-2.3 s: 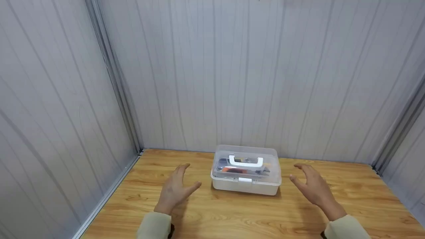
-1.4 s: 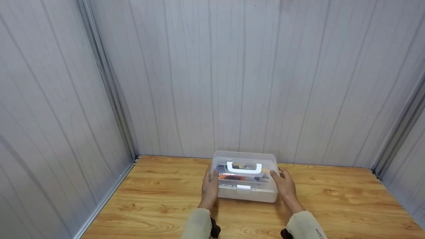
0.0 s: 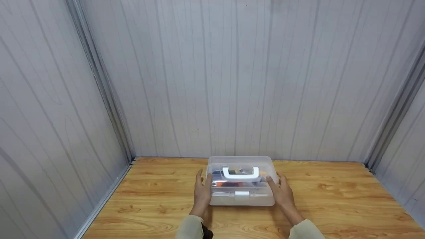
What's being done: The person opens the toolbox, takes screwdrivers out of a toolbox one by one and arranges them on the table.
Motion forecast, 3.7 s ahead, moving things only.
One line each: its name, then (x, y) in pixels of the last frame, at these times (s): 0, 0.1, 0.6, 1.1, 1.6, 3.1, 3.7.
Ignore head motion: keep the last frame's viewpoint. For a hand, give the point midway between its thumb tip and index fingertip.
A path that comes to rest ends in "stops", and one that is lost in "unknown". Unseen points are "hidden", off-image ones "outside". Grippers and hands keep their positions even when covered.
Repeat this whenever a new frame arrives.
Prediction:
white plastic toolbox with clear lid: hidden (241, 182) (241, 183) (242, 186) (241, 188) stops

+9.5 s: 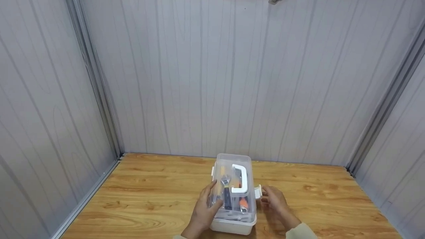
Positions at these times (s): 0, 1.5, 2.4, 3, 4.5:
left hand: (217, 188) (218, 191) (236, 194) (232, 191) (205, 182)
right hand: (259, 187) (243, 189) (250, 178) (252, 187) (252, 188)

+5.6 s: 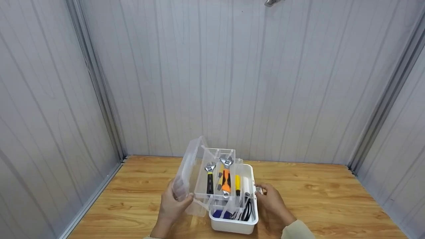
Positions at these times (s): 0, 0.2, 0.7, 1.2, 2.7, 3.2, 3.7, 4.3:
yellow-handled screwdriver: (238, 189) (238, 189) hidden hidden hidden (239, 187) (248, 179) (269, 186)

